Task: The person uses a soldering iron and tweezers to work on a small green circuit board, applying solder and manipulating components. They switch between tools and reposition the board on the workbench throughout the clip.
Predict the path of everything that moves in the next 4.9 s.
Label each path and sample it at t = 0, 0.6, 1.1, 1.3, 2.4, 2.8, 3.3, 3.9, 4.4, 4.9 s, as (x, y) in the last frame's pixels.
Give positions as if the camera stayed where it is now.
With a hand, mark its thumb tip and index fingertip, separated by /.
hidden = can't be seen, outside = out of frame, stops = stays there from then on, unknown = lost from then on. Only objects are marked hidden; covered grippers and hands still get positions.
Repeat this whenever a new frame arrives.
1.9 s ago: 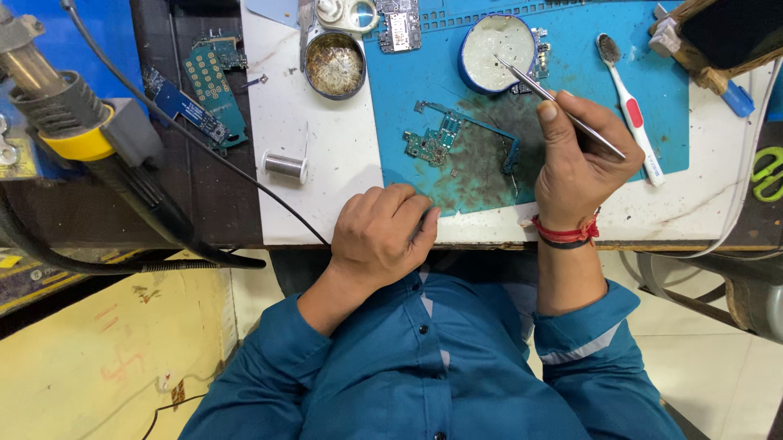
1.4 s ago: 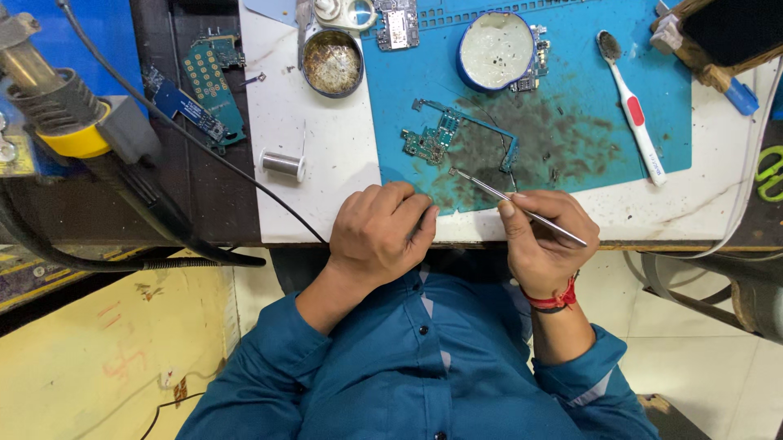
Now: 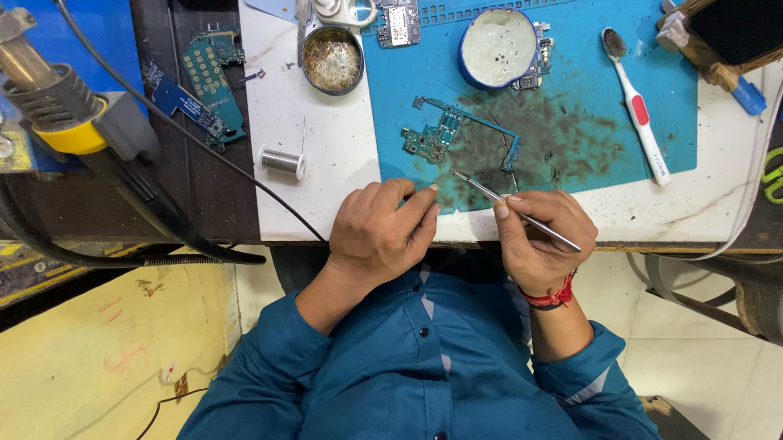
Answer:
metal tweezers: (516, 210) (508, 223) (491, 223) stops
left hand: (435, 206)/(430, 190) (436, 202)/(431, 167) (435, 209)/(443, 179) (436, 208)/(445, 178) (433, 210)/(442, 179) stops
right hand: (500, 201)/(512, 201) (497, 221)/(506, 217) (491, 222)/(495, 218) stops

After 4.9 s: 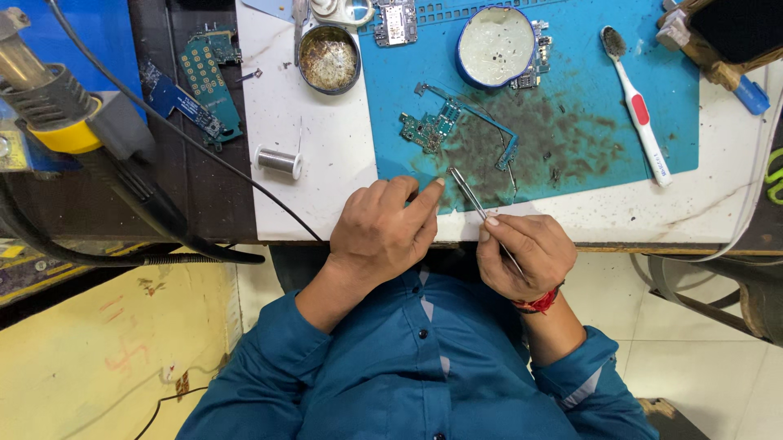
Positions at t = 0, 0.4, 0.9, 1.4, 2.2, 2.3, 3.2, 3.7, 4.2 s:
right hand: (486, 223)/(490, 219) (491, 223)/(496, 220) (485, 224)/(490, 219) (480, 227)/(485, 223) (475, 223)/(478, 214) (473, 221)/(481, 216) (474, 230)/(479, 223) stops

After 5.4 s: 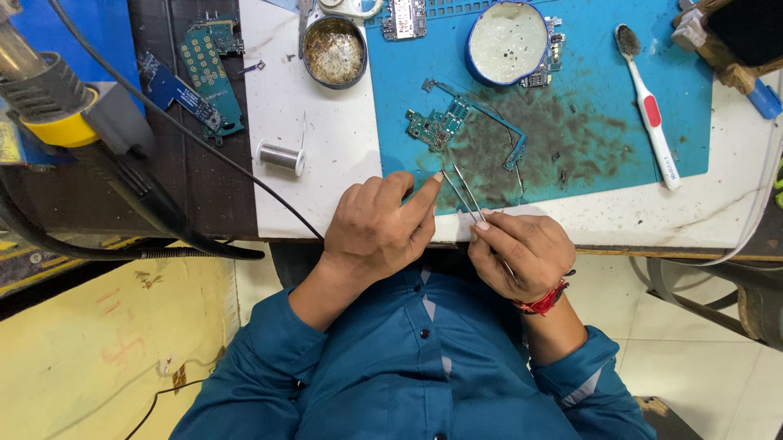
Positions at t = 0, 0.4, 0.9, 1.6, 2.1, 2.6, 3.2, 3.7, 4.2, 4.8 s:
metal tweezers: (482, 225) (482, 225) (484, 223) (451, 218) (461, 227) (474, 269) (383, 260) (265, 196) (384, 163) (378, 172)
tiny dark square chip: (442, 171) (442, 171) (442, 171) (407, 163) (435, 173) stops
left hand: (429, 206)/(438, 175) (429, 205)/(437, 176) (427, 205)/(432, 182) (403, 198)/(391, 176) (414, 202)/(416, 185) (438, 251)/(448, 226) (401, 254)/(396, 236) (308, 193)/(296, 177) (411, 179)/(409, 158) (407, 180)/(407, 164)
right hand: (477, 226)/(482, 222) (475, 227)/(480, 223) (478, 227)/(486, 222) (449, 222)/(454, 211) (469, 249)/(458, 241) (470, 268)/(476, 259) (556, 275)/(570, 246) outside outside (506, 225)/(517, 219)

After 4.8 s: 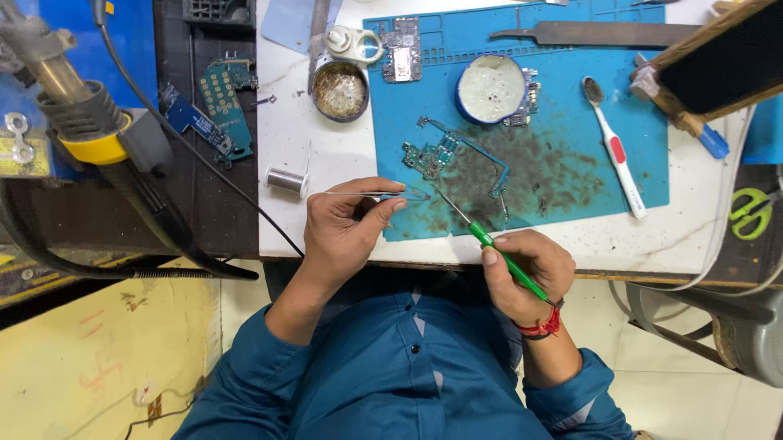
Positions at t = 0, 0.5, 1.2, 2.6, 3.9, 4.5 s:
right hand: (491, 246)/(501, 240) (484, 252)/(495, 251) (482, 253)/(493, 253) (481, 253)/(491, 253) (479, 254)/(489, 254) (486, 252)/(496, 253)

